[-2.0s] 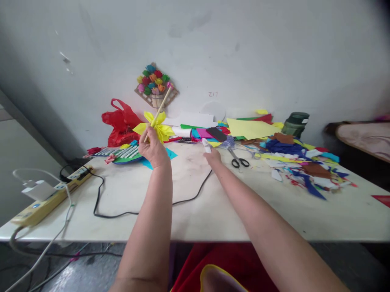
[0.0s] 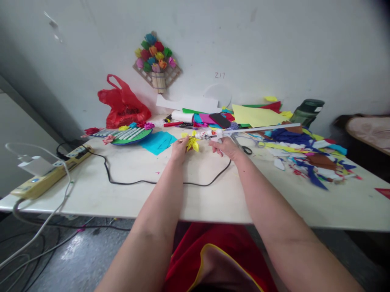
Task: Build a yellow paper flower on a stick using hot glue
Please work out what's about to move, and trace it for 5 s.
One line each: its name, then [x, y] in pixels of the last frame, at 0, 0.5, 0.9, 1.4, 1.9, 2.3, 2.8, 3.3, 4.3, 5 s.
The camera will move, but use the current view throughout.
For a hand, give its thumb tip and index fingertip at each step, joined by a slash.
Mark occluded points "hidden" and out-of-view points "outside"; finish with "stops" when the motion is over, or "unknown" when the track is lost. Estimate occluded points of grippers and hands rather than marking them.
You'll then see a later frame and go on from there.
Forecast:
yellow paper flower: [193, 142] [192, 142] [192, 142] [192, 142] [193, 142] [193, 141] [182, 133] [188, 132] [199, 141] [201, 146]
thin wooden stick: hidden hidden hidden hidden hidden [196, 136] [190, 123] [197, 122] [207, 139] [203, 141]
white hot glue gun: [216, 135] [214, 135] [212, 135] [212, 136] [213, 134] [219, 129] [227, 130] [208, 139] [215, 137] [215, 137]
left hand: [190, 133]/[190, 139] [190, 132]/[190, 139] [189, 132]/[190, 139] [190, 132]/[190, 139] [190, 133]/[190, 139] [190, 134]/[190, 138] [177, 129]/[177, 134] [181, 128]/[183, 130] [197, 137]/[198, 138] [201, 141]/[201, 143]
right hand: [207, 143]/[214, 148] [206, 143]/[212, 148] [205, 144]/[211, 147] [205, 143]/[209, 146] [205, 143]/[210, 146] [213, 134]/[214, 141] [220, 135]/[223, 138] [211, 145]/[208, 138] [217, 134]/[216, 132] [207, 144]/[204, 140]

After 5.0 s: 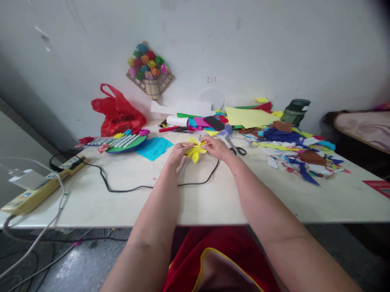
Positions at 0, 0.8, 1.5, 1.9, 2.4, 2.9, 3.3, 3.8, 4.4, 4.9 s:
yellow paper flower: [196, 150] [197, 150] [201, 143] [202, 142] [202, 141] [202, 141] [200, 145] [198, 150] [196, 151] [194, 148]
thin wooden stick: [197, 145] [195, 145] [207, 141] [206, 142] [205, 141] [205, 141] [206, 143] [196, 145] stops
left hand: [195, 145]/[196, 146] [197, 148]/[196, 145] [198, 144]/[185, 126] [203, 147]/[194, 129] [207, 150]/[197, 129] [208, 151]/[197, 129] [195, 140]/[189, 131] [196, 146]/[196, 144] [196, 149]/[196, 147] [192, 147]/[192, 145]
right hand: [202, 147]/[199, 143] [203, 147]/[196, 145] [208, 143]/[203, 141] [209, 143]/[204, 140] [209, 142]/[204, 140] [209, 142]/[204, 140] [207, 144]/[202, 142] [206, 147]/[198, 146] stops

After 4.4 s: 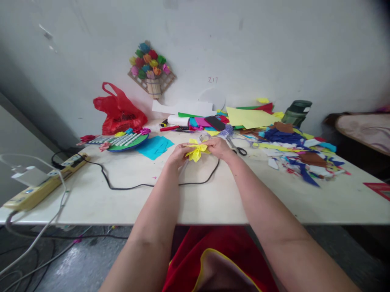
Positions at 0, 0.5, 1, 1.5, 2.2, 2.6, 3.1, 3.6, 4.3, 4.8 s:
yellow paper flower: [197, 150] [195, 147] [197, 148] [198, 148] [199, 147] [198, 148] [197, 148] [197, 147] [195, 145] [192, 142]
thin wooden stick: [195, 144] [196, 144] [196, 143] [196, 143] [196, 143] [196, 143] [195, 143] [196, 143] [210, 143] [219, 139]
left hand: [197, 149]/[197, 147] [193, 147]/[193, 144] [196, 148]/[197, 144] [198, 148]/[198, 144] [199, 150]/[200, 143] [198, 150]/[199, 145] [197, 149]/[198, 145] [196, 148]/[197, 145] [193, 146]/[193, 142] [191, 143]/[189, 138]
right hand: [206, 147]/[198, 145] [205, 145]/[201, 148] [206, 145]/[198, 145] [208, 146]/[198, 144] [208, 146]/[199, 144] [206, 146]/[198, 145] [205, 145]/[199, 140] [207, 146]/[199, 145] [211, 146]/[205, 143] [223, 143]/[221, 143]

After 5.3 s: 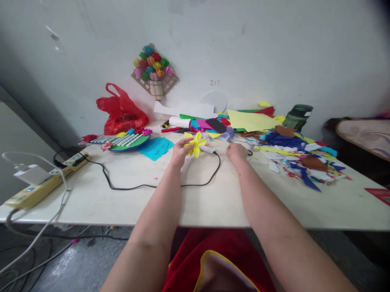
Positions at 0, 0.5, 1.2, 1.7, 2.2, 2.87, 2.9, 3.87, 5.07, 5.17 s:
yellow paper flower: [195, 144] [199, 145] [201, 142] [204, 143] [213, 138] [211, 141] [211, 141] [213, 141] [208, 146] [208, 147]
left hand: [196, 145]/[193, 139] [198, 145]/[196, 140] [202, 144]/[198, 139] [193, 137]/[195, 134] [204, 146]/[196, 130] [203, 146]/[202, 131] [201, 144]/[202, 132] [213, 158]/[208, 134] [197, 140]/[196, 142] [198, 141]/[196, 140]
right hand: [229, 149]/[228, 149] [220, 143]/[219, 146] [202, 147]/[204, 150] [204, 146]/[207, 148] [215, 143]/[213, 143] [216, 145]/[215, 146] stops

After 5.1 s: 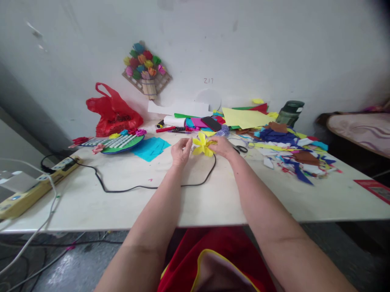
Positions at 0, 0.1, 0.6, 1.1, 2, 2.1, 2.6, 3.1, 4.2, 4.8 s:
yellow paper flower: [203, 145] [203, 145] [202, 146] [203, 147] [202, 149] [202, 149] [197, 148] [197, 147] [199, 152] [198, 153]
left hand: [191, 139]/[191, 141] [193, 140]/[191, 139] [199, 144]/[195, 136] [202, 146]/[198, 137] [201, 146]/[197, 146] [201, 148]/[196, 147] [195, 144]/[190, 147] [195, 143]/[192, 145] [196, 143]/[196, 142] [200, 150]/[195, 148]

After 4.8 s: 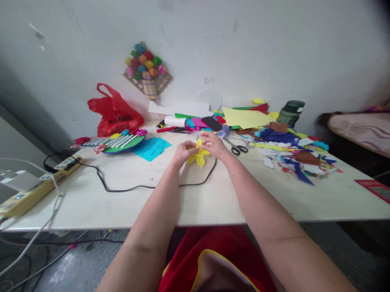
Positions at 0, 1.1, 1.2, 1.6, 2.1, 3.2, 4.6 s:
yellow paper flower: [199, 153] [201, 151] [201, 151] [201, 154] [201, 153] [194, 143] [199, 150]
thin wooden stick: [228, 141] [228, 141] [228, 141] [228, 141] [228, 141] hidden [220, 138]
left hand: [201, 150]/[196, 148] [201, 149]/[197, 149] [202, 150]/[197, 150] [203, 151]/[199, 151] [203, 152]/[199, 150] [193, 142]/[188, 144] [199, 150]/[195, 150]
right hand: [200, 146]/[203, 148] [203, 141]/[202, 145] [204, 142]/[202, 144] [204, 146]/[203, 147] [204, 145]/[202, 147] [222, 139]/[219, 140] [223, 142]/[223, 143]

